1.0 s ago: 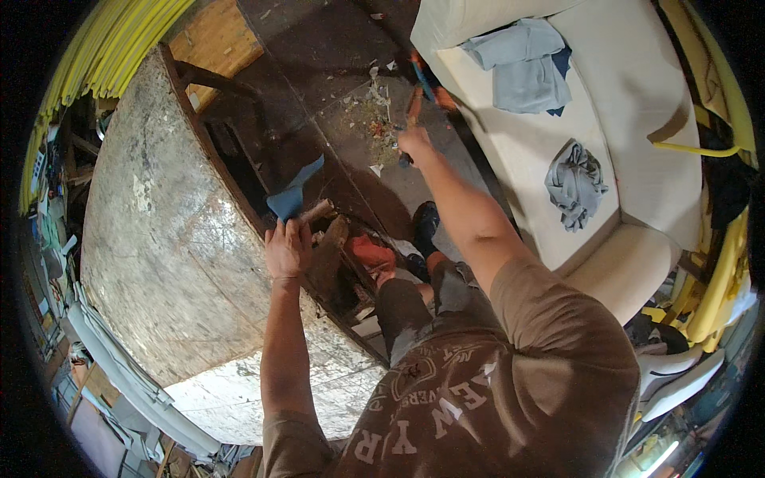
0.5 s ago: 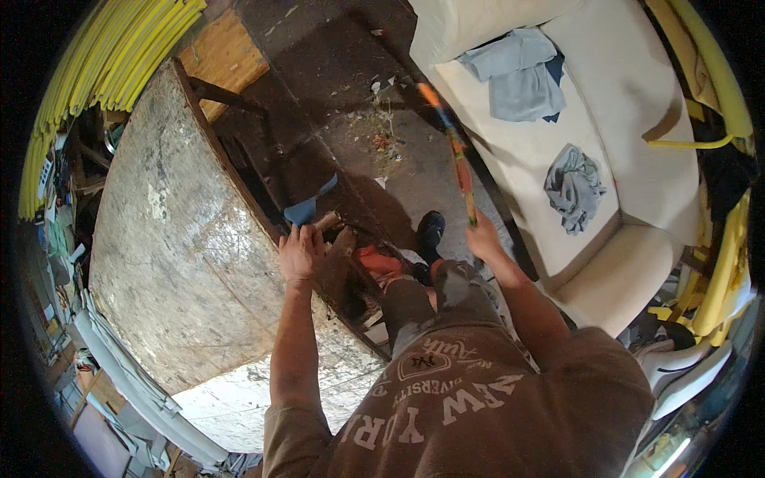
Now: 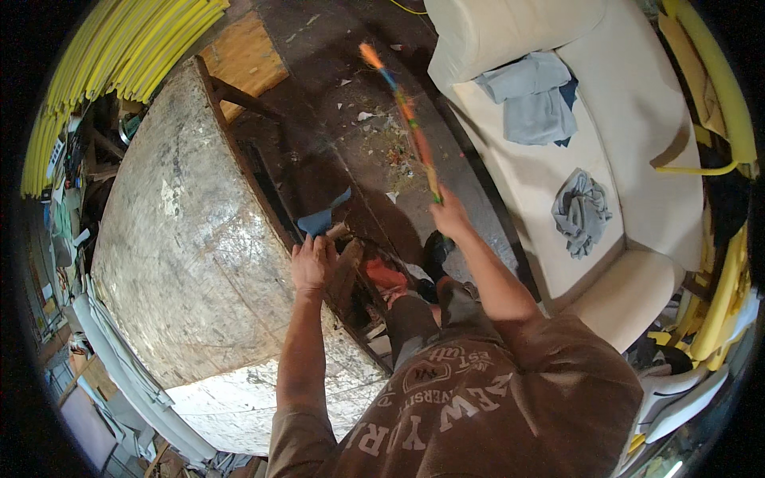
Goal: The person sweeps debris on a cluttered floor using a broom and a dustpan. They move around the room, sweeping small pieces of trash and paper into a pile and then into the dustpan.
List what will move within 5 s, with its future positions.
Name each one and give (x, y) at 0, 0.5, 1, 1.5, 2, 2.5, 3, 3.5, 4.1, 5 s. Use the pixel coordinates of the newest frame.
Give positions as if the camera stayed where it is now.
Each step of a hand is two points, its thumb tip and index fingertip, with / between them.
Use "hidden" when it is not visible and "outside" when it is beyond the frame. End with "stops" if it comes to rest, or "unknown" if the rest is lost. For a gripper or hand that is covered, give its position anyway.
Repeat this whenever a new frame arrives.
orange and blue broom: (415, 129) (410, 123) (419, 120) (434, 257) (407, 166) (393, 124) (377, 136) (425, 233) (393, 175) (359, 194)
pile of small debris: (392, 146) (392, 146) (392, 146) (392, 146) (376, 135) (340, 87) (345, 79) stops
right hand: (433, 202)/(440, 183) (431, 191)/(434, 172) (439, 177)/(440, 163) (504, 272)/(493, 264) (455, 162)/(462, 162) (466, 159)/(460, 146) (428, 160)/(427, 153) (504, 251)/(488, 240) (464, 213)/(454, 205) (386, 202)/(381, 199)

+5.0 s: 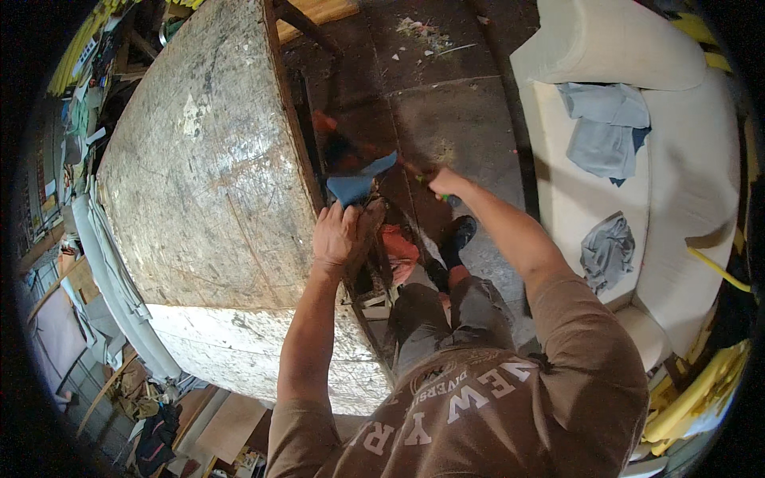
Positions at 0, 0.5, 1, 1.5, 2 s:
orange and blue broom: (400, 164) (389, 183) (360, 137) (379, 88) (368, 95)
right hand: (427, 181)/(422, 176) (420, 200)/(418, 197) (415, 206)/(408, 197) (413, 145)/(414, 124) (408, 138)/(404, 129)

